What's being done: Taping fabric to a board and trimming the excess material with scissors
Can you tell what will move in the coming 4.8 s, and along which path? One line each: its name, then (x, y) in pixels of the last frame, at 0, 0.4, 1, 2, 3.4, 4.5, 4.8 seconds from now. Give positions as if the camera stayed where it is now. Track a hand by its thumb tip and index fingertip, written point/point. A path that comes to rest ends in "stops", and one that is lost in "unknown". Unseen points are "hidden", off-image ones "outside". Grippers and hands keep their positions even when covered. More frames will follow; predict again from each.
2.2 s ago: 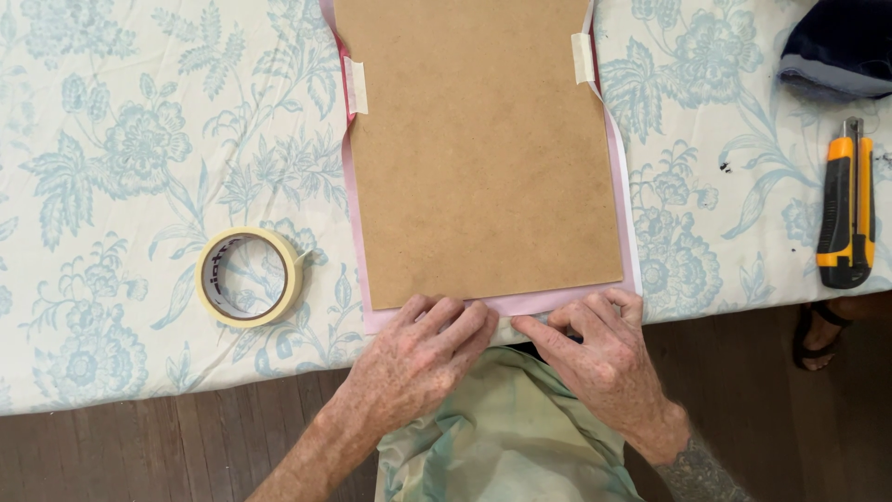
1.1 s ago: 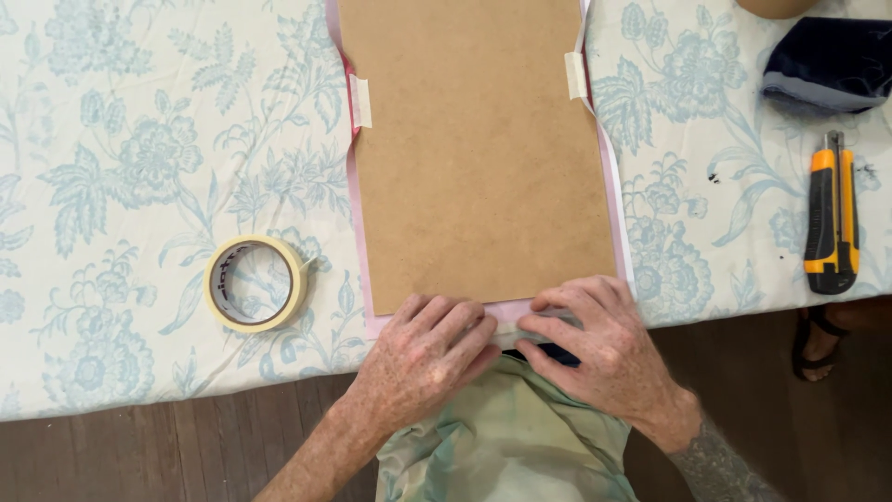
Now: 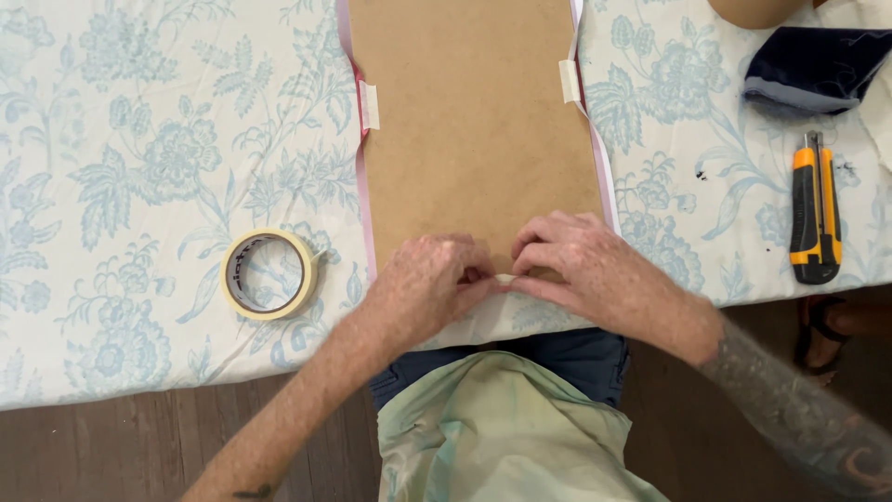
left hand: (499, 284)/(482, 283) (486, 281)/(481, 279) (488, 269)/(473, 275) (490, 275)/(472, 274) (483, 272)/(474, 250) (480, 268)/(461, 259) (495, 276)/(459, 260)
right hand: (512, 290)/(521, 279) (504, 286)/(520, 273) (512, 275)/(528, 267) (512, 274)/(525, 270) (514, 274)/(521, 255) (497, 266)/(519, 242) (508, 271)/(526, 249)

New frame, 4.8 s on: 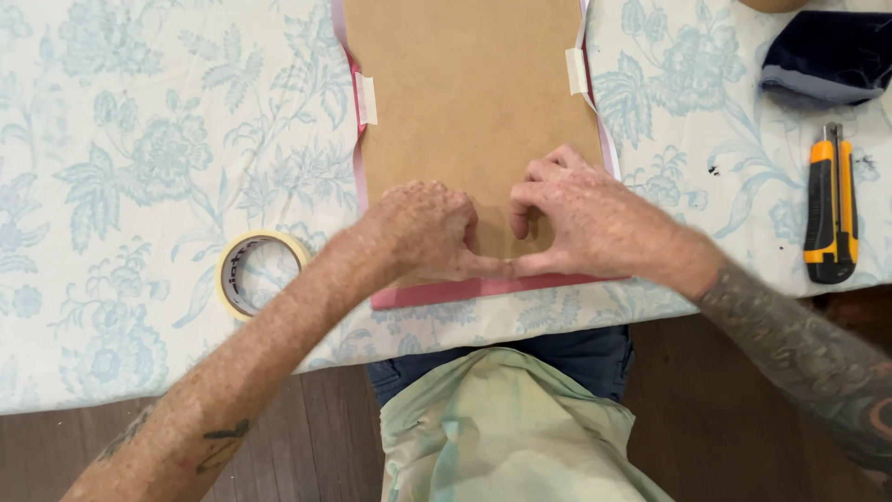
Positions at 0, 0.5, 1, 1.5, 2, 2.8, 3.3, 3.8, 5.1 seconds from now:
brown board wrapped in pink fabric: (475, 106) (476, 105) (478, 98) (475, 89) (479, 93) (487, 95) (484, 94) (505, 106) (486, 138)
left hand: (501, 274)/(464, 257) (501, 270)/(465, 251) (494, 263)/(464, 250) (484, 260)/(463, 249) (549, 404)/(550, 344) (529, 356)/(511, 314) (533, 342)/(505, 307) (465, 354)/(446, 306) outside
right hand: (515, 269)/(533, 245) (525, 263)/(540, 237) (526, 261)/(537, 235) (528, 263)/(536, 237) (564, 80)/(561, 54) outside outside outside (556, 326)/(537, 305)

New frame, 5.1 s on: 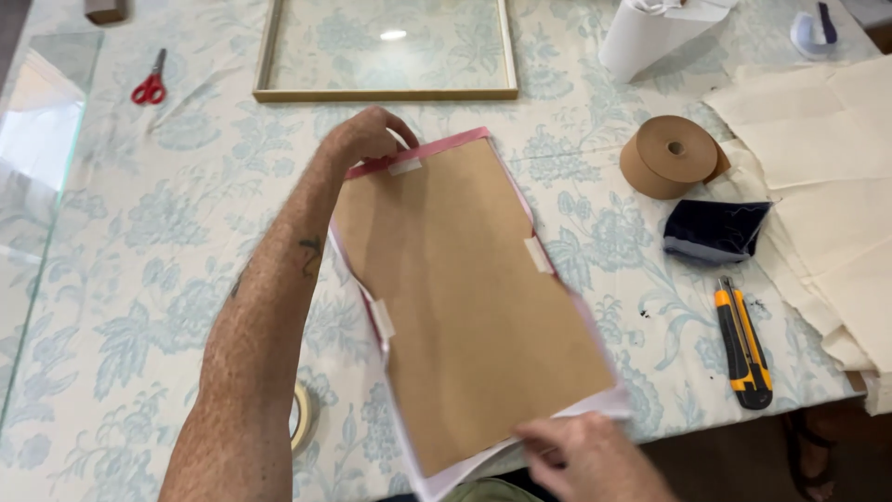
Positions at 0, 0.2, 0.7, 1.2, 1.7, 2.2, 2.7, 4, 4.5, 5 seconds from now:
brown board wrapped in pink fabric: (461, 286) (458, 287) (459, 287) (457, 297) (457, 296) (457, 300) (456, 300) (463, 296) (463, 285) (452, 258)
left hand: (375, 149)/(415, 152) (412, 142)/(435, 148) (458, 280)/(461, 251) (419, 440)/(416, 434) (429, 453)/(432, 437) (401, 477)/(426, 452) outside/(396, 454) (459, 459)/(468, 456) (460, 446)/(469, 435) (432, 433)/(443, 411)
right hand: (532, 454)/(513, 433) (499, 446)/(494, 443) (470, 434)/(474, 426) (517, 433)/(511, 410) (540, 442)/(539, 423) (561, 469)/(554, 470) (579, 472)/(575, 446) (436, 148)/(440, 153) (440, 139)/(441, 144) unknown

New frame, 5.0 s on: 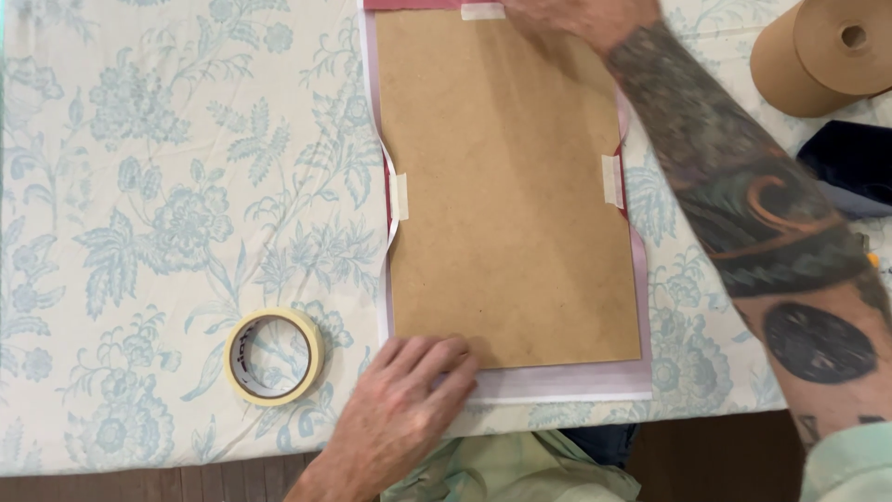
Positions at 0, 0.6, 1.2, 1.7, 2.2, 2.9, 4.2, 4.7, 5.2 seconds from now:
roll of cream masking tape: (273, 357) (273, 357) (273, 357) (295, 389) (308, 410) (321, 392) (151, 244) (169, 242) (169, 242)
small red-handled scissors: hidden hidden hidden hidden hidden hidden outside outside (151, 83)
left hand: (460, 386)/(474, 365) (414, 409)/(419, 397) (391, 425)/(406, 415) (320, 424)/(307, 387) (345, 442)/(346, 381) (365, 401)/(378, 381) (174, 200)/(142, 182) outside (208, 91)/(170, 37)

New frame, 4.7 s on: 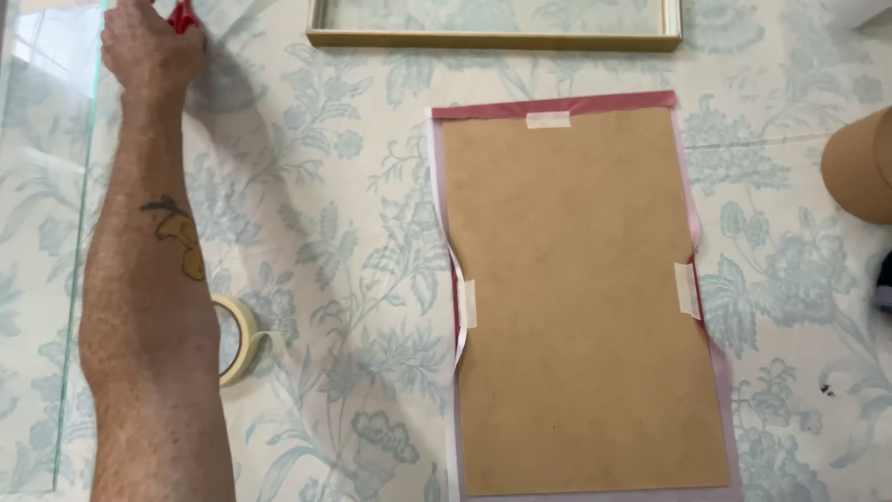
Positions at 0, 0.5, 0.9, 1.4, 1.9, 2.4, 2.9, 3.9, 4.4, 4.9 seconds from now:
small red-handled scissors: (183, 17) (239, 213) outside outside outside outside outside outside outside outside
left hand: (185, 16)/(146, 15) (282, 202)/(250, 153) outside outside outside outside (697, 498)/(690, 489) outside outside outside

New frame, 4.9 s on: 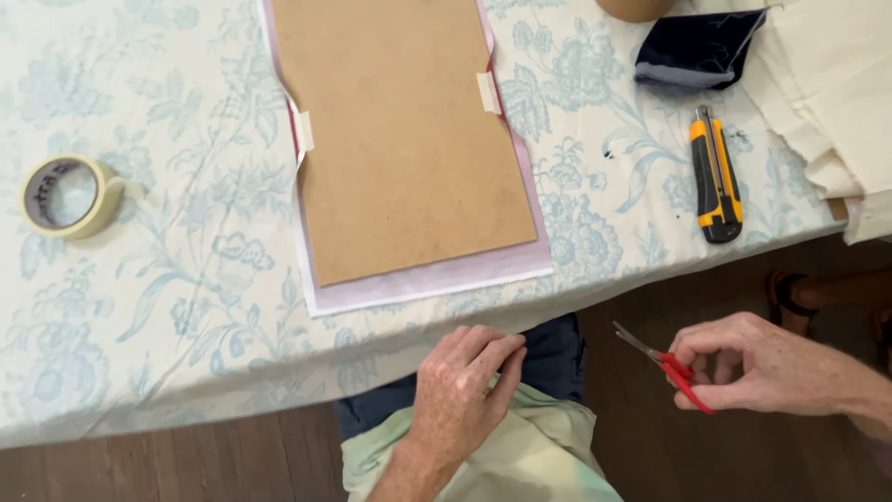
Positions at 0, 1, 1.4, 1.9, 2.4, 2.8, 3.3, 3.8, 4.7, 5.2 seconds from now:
small red-handled scissors: (665, 363) (849, 320) outside outside (741, 296) (668, 278) (667, 261) (648, 270) (634, 272) (628, 274)
left hand: (521, 347)/(519, 343) (847, 477)/(821, 443) (875, 470)/(859, 455) outside (630, 338)/(610, 333) (588, 291)/(572, 299) (579, 288)/(577, 294) (579, 296)/(579, 294) stops
right hand: (673, 403)/(695, 399) outside outside outside (776, 324)/(797, 314) (701, 288)/(726, 294) (704, 272)/(727, 274) (677, 278)/(713, 277) (664, 280)/(704, 278) (655, 283)/(695, 281)

